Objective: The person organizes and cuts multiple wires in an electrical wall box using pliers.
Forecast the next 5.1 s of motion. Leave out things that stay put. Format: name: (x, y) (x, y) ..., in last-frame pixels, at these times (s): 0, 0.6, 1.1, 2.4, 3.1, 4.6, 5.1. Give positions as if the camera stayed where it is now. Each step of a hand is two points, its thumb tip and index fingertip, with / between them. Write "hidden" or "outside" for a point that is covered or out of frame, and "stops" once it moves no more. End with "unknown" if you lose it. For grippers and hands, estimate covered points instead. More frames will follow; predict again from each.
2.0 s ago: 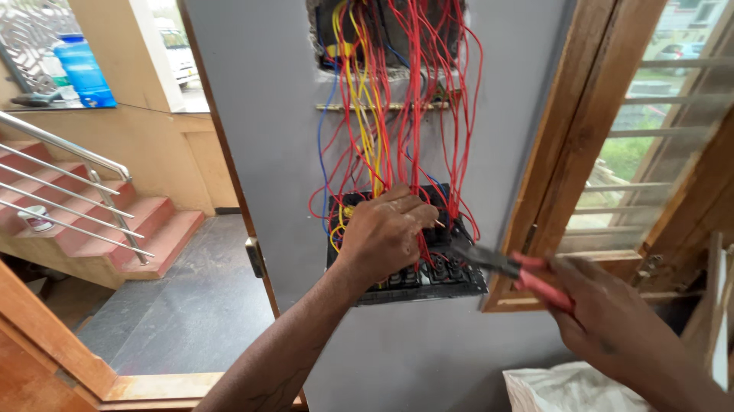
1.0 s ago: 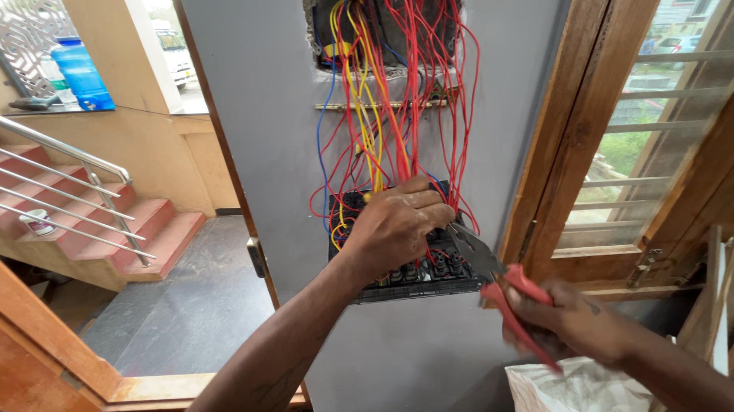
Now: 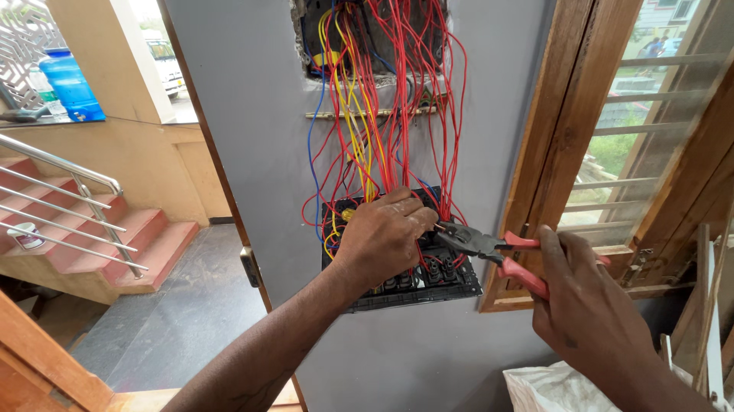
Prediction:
red-handled pliers: (507, 254) (496, 293) (512, 249) (513, 251) (522, 280) (523, 275) (531, 244)
left hand: (417, 231)/(424, 227) (412, 233)/(424, 227) (423, 235)/(433, 227) (422, 230)/(435, 222) (423, 230)/(437, 222) (433, 228)/(448, 219) (432, 227)/(444, 220)
right hand: (541, 297)/(545, 235) (512, 310)/(503, 326) (547, 291)/(552, 230) (542, 286)/(549, 237) (529, 300)/(528, 310) (558, 315)/(560, 321) (585, 302)/(585, 229)

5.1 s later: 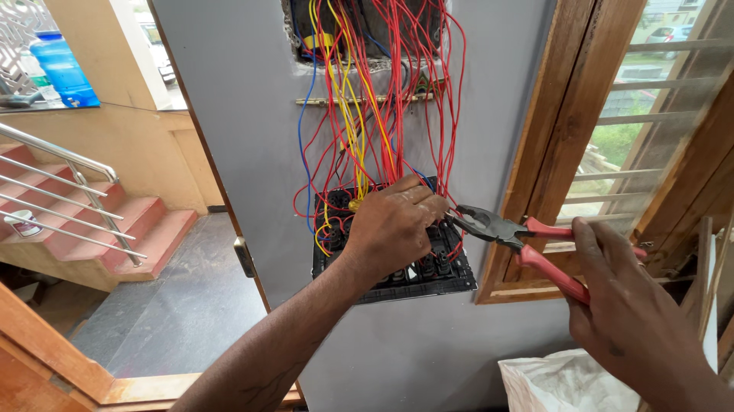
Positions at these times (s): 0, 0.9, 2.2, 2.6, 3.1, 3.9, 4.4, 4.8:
red-handled pliers: (528, 239) (545, 279) (499, 302) (398, 320) (350, 287) (261, 281) (291, 278) (295, 276)
yellow tester screwdriver: hidden hidden hidden (412, 381) (389, 332) (438, 137) (429, 140) (427, 145)
black switch panel: (391, 243) (391, 243) (391, 243) (391, 243) (391, 243) (391, 243) (392, 262) (391, 263)
left hand: (425, 221)/(437, 213) (426, 225)/(441, 216) (365, 197)/(375, 153) (394, 321)/(372, 293) (319, 259)/(348, 267) (252, 260)/(267, 265) (292, 261)/(312, 269) (307, 262)/(317, 262)
right hand: (582, 299)/(584, 223) (554, 311)/(537, 301) (510, 332)/(486, 340) (433, 365)/(427, 322) (450, 339)/(426, 323) (429, 142)/(438, 104) (415, 147)/(421, 114) (415, 151)/(424, 124)

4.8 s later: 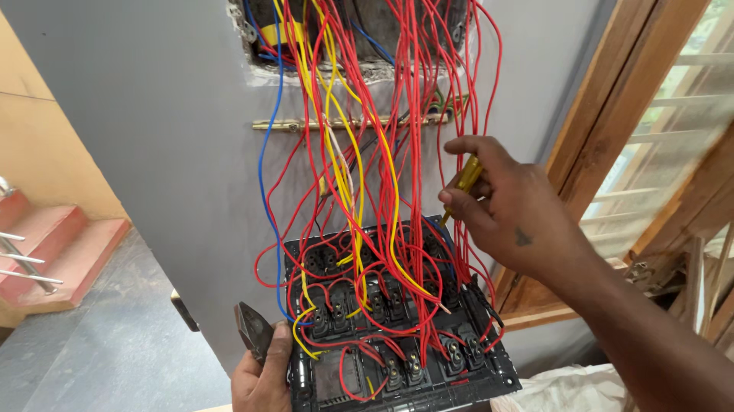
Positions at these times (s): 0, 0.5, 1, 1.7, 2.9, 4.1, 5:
red-handled pliers: (263, 353) (263, 352) (270, 358) (276, 360) (224, 324) (246, 362) (277, 350)
yellow tester screwdriver: (463, 183) (457, 196) (448, 200) hidden (463, 223) (495, 177) (479, 200)
black switch panel: (392, 318) (395, 323) (400, 327) (400, 325) (402, 364) (395, 331) (393, 331)
bunch of red and yellow wires with joined ends: (392, 183) (392, 183) (392, 183) (392, 183) (392, 183) (417, 115) (422, 141)
left hand: (280, 331)/(293, 326) (284, 327)/(295, 325) (289, 327)/(303, 332) (292, 324)/(306, 333) (249, 263)/(270, 265) (247, 304)/(262, 317) (286, 322)/(301, 317)
right hand: (447, 193)/(456, 150) (436, 221)/(448, 203) (442, 229)/(456, 216) (453, 226)/(463, 216) (433, 268)/(441, 236) (465, 184)/(468, 185) (462, 236)/(468, 228)

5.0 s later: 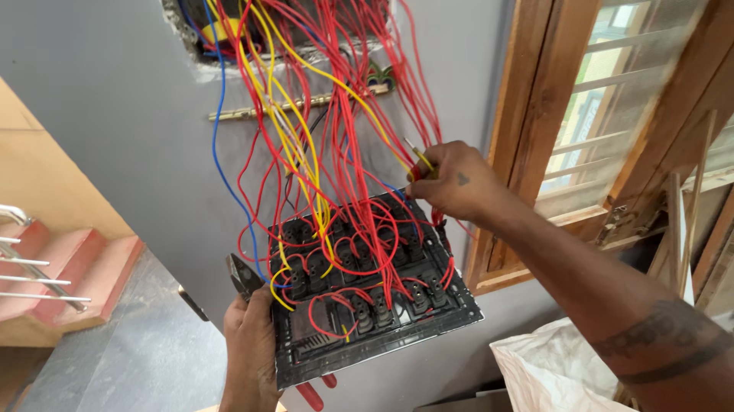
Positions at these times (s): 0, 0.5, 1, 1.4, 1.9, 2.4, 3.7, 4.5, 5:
red-handled pliers: (262, 311) (254, 302) (252, 298) (254, 300) (257, 300) (260, 302) (261, 302) (254, 306) (253, 315)
yellow tester screwdriver: (422, 159) (422, 163) (418, 158) (407, 162) (414, 161) (411, 163) (425, 160) (411, 172) (413, 172)
bunch of red and yellow wires with joined ends: (367, 114) (364, 120) (362, 122) (358, 120) (363, 119) (364, 117) (374, 117) (360, 121) (351, 110)
left hand: (267, 287)/(281, 283) (261, 288)/(274, 284) (259, 288)/(274, 285) (262, 289)/(275, 285) (265, 286)/(278, 282) (268, 285)/(281, 283) (268, 287)/(282, 283) (265, 289)/(277, 283) (257, 289)/(270, 294)

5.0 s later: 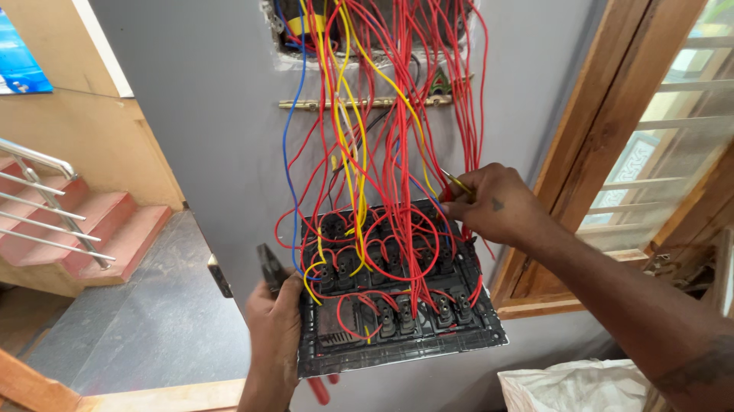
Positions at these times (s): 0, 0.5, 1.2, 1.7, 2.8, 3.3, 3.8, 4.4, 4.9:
red-handled pliers: (283, 300) (457, 166) (436, 152) (381, 147) (342, 189) (267, 247) (168, 223) (172, 243) (201, 250)
yellow tester screwdriver: (461, 185) (478, 195) (473, 203) (456, 205) (506, 210) (469, 206) (440, 81) (482, 125) (473, 172)
black switch panel: (396, 288) (406, 303) stops
bunch of red and yellow wires with joined ends: (408, 114) (395, 93) (391, 88) (396, 89) (407, 75) (312, 156) (219, 125) (230, 146) (259, 153)
left hand: (291, 276)/(301, 282) (445, 182)/(450, 167) (460, 145)/(457, 134) (417, 154)/(383, 155) (408, 125)/(390, 175) (327, 208)/(326, 222) (215, 158)/(256, 181) (228, 167)/(255, 204) (269, 177)/(272, 227)
right hand: (444, 212)/(449, 205) (446, 211)/(453, 203) (452, 215)/(457, 213) (444, 208)/(445, 197) (462, 229)/(469, 217) (411, 222)/(413, 221) (392, 93)/(438, 111) (439, 115)/(449, 136) (450, 108)/(419, 146)

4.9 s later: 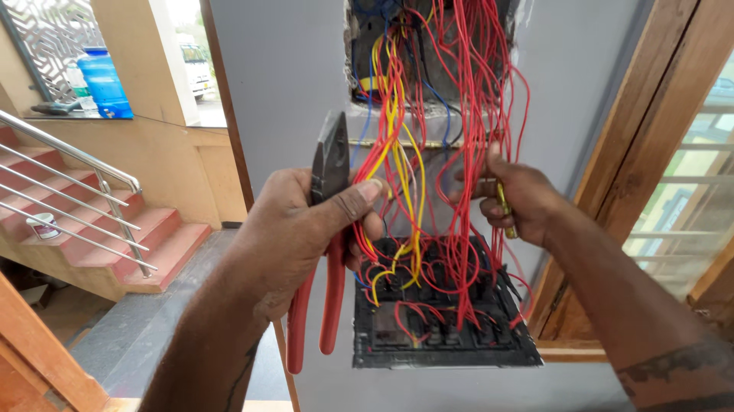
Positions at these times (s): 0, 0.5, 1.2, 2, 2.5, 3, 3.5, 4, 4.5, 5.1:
red-handled pliers: (325, 229) (339, 225) (425, 91) (433, 107) (426, 125) (410, 144) (339, 137) (296, 306) (307, 341) (303, 338)
yellow tester screwdriver: (503, 203) (485, 204) (489, 196) (474, 184) (435, 194) (503, 236) (491, 231) (461, 225) (431, 219) (440, 220)
bunch of red and yellow wires with joined ends: (369, 169) (387, 162) (456, 69) (460, 86) (460, 100) (463, 162) (450, 161) (447, 146) (434, 142) (437, 145)
left hand: (375, 185)/(369, 219) (388, 187)/(383, 211) (425, 109)/(419, 103) (431, 133)/(424, 122) (441, 162)/(419, 141) (423, 163)/(402, 155) (388, 79)/(381, 87) (324, 273)/(322, 283) (333, 311)/(336, 331) (324, 306)/(330, 328)
right hand: (488, 150)/(459, 178) (458, 172)/(443, 191) (496, 145)/(460, 174) (442, 180)/(445, 162) (440, 187)/(438, 185) (506, 225)/(511, 221) (487, 242)/(482, 227) (460, 218)/(449, 208) (427, 219)/(446, 227) (433, 212)/(438, 219)

